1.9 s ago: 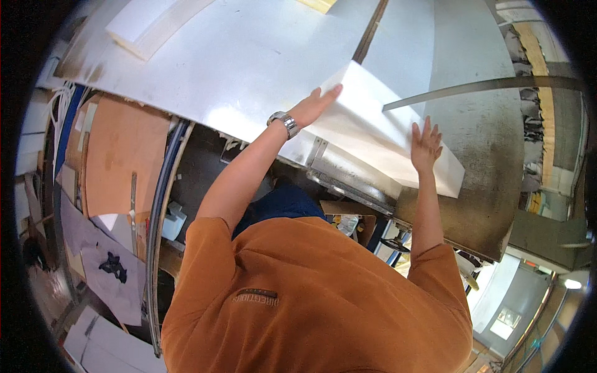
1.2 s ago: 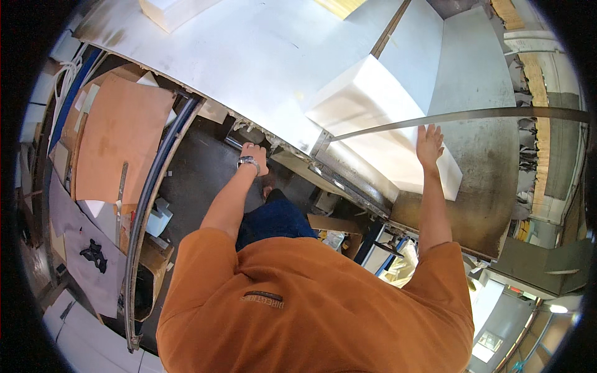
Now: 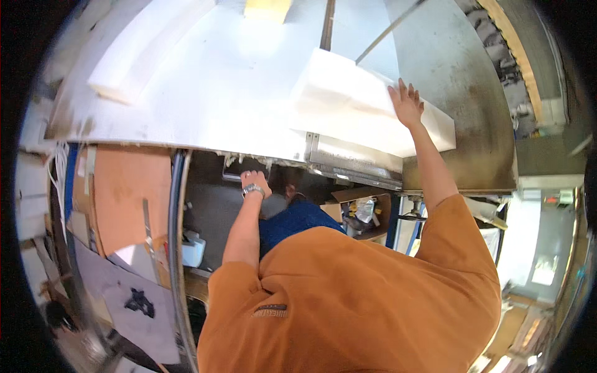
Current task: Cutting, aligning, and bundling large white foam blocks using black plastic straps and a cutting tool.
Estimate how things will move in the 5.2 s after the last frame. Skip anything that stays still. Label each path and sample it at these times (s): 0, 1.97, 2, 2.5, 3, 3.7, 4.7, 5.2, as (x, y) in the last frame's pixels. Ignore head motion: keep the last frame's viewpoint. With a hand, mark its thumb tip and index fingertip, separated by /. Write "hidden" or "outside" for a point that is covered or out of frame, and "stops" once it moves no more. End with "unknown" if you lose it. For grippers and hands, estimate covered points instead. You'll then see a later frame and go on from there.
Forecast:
long white foam block: (364, 104) (326, 110) (326, 110) (326, 112) (337, 111) (338, 98) (342, 92) (344, 91)
metal handwheel: hidden (408, 215) (409, 215) (399, 222) (409, 216) hidden (402, 206) (402, 206)
sliding metal cutting table: (229, 89) (259, 35) stops
blue-edged metal guide fence: (462, 89) (453, 156) (453, 157) (452, 157) (445, 76) stops
left hand: (265, 187)/(258, 175) (297, 74)/(280, 56) (295, 74)/(277, 56) (291, 74)/(275, 55) (302, 74)/(297, 51) (311, 77)/(303, 55) (311, 72)/(307, 52) (313, 72)/(305, 54)
right hand: (389, 89)/(403, 79) (426, 205)/(435, 214) (428, 202)/(437, 210) (419, 207)/(426, 214) (411, 205)/(420, 209) (384, 82)/(390, 76) (385, 78)/(393, 72) (385, 78)/(393, 71)

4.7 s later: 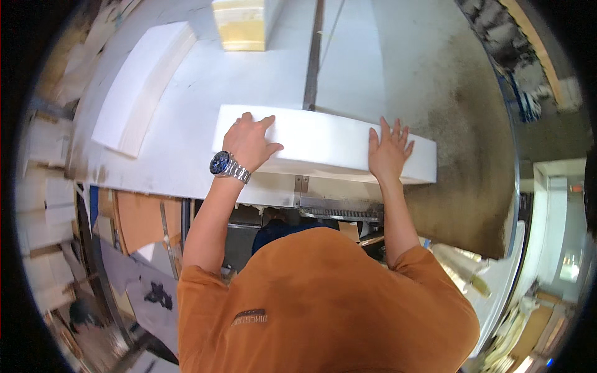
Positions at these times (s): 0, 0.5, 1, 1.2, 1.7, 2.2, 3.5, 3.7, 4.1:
sliding metal cutting table: (224, 84) (224, 84) (224, 84) (224, 84) (203, 126) (207, 116) (217, 92) (210, 85) (242, 72)
left hand: (277, 148)/(272, 119) (280, 145)/(271, 121) (283, 144)/(273, 121) (288, 145)/(281, 118) (247, 206)/(245, 199) (262, 214)/(260, 203) (261, 226)/(258, 212) (256, 227)/(254, 214) (193, 149)/(192, 135)

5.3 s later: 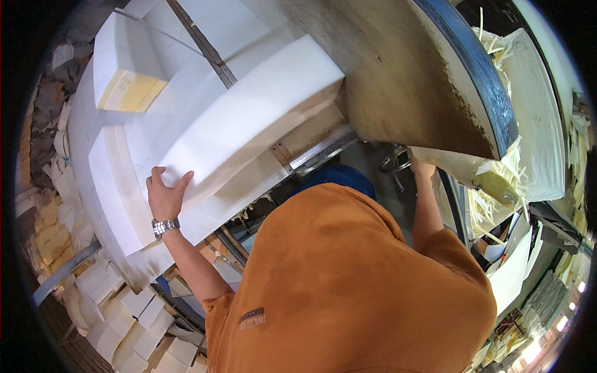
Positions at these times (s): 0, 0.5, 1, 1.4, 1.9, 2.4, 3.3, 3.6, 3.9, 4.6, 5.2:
long white foam block: (254, 121) (249, 122) (249, 121) (250, 121) (247, 122) (244, 124) (236, 129) (235, 127) (235, 127) (234, 135) (238, 134)
metal handwheel: hidden (397, 164) (394, 166) (393, 167) (392, 168) (392, 163) (394, 157) stops
blue-edged metal guide fence: hidden (413, 75) (412, 82) (413, 85) (410, 87) (394, 77) (379, 45) (374, 36) (368, 31) (353, 21) (353, 21)

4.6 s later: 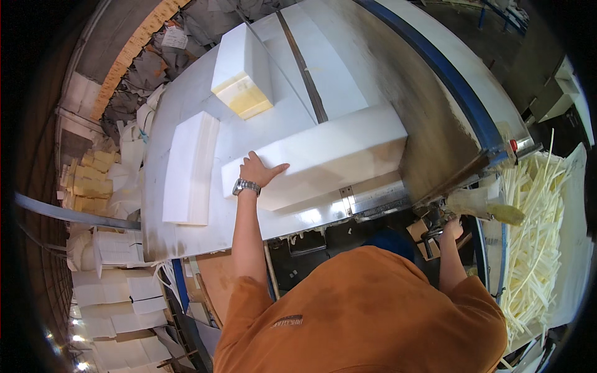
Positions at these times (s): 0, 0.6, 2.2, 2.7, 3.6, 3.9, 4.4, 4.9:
long white foam block: (319, 159) (322, 161) (306, 173) (310, 165) (311, 164) (311, 163) (303, 164) (299, 164)
metal handwheel: (437, 230) (439, 229) (436, 226) (445, 234) (429, 239) (432, 242) (415, 244) (411, 245)
blue-edged metal guide fence: (429, 103) (429, 103) (429, 103) (436, 84) (438, 133) (449, 138) (432, 144) (431, 147)
left hand: (287, 168)/(253, 158) (290, 164)/(254, 151) (286, 167)/(256, 156) (296, 160)/(266, 147) (273, 169)/(244, 155) (276, 167)/(248, 153) (266, 172)/(239, 158) (262, 173)/(237, 163)
right hand: (457, 216)/(456, 220) (448, 218)/(449, 214) (444, 216)/(441, 214) (459, 220)/(451, 224) (435, 233)/(450, 237) (447, 225)/(443, 230) (424, 235)/(423, 237) (440, 231)/(432, 230)

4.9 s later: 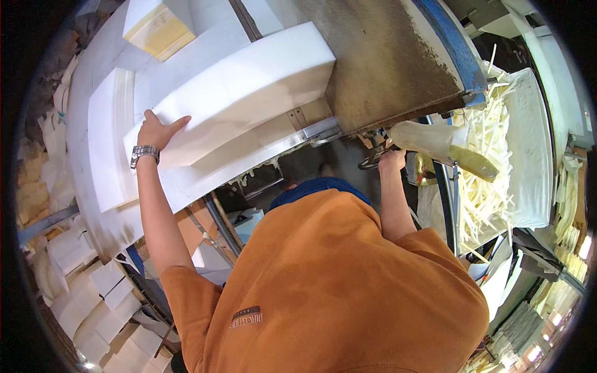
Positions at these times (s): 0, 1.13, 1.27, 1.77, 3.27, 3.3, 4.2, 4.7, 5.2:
long white foam block: (233, 93) (231, 94) (229, 96) (230, 95) (228, 90) (228, 90) (224, 98) (220, 95) (220, 105)
blue-edged metal guide fence: (390, 56) (369, 29) (368, 25) (369, 14) (359, 20) stops
left hand: (189, 120)/(154, 119) (188, 120)/(150, 116) (189, 123)/(151, 119) (191, 124)/(152, 121) (202, 121)/(151, 118) (202, 121)/(151, 118) (201, 115)/(151, 114) (201, 112)/(150, 111) (207, 114)/(154, 113)

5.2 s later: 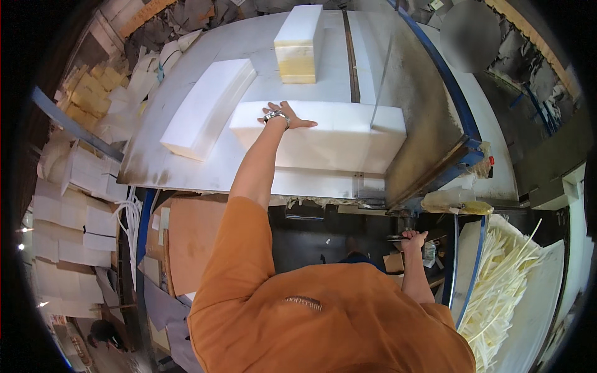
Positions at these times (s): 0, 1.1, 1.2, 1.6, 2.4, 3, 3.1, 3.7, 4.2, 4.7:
long white foam block: (317, 135) (319, 137) (319, 137) (319, 137) (315, 139) (315, 139) (318, 140) (297, 141) (258, 148) (266, 149)
left hand: (315, 126)/(281, 103) (268, 265)/(270, 264) (269, 261)/(271, 260) (253, 240)/(255, 239) (257, 168)/(254, 159) (253, 154)/(253, 149) (257, 154)/(257, 148) (249, 157)/(253, 154) (230, 167)/(232, 161) (223, 218)/(222, 213)
right hand: (427, 230)/(416, 234) (424, 237)/(417, 241) (429, 238)/(424, 241) (447, 250)/(444, 253) (317, 168)/(316, 170) (323, 178)/(325, 178) (327, 177)/(330, 176) (329, 169)/(326, 171) (304, 167)/(303, 171) (311, 184)/(309, 191)

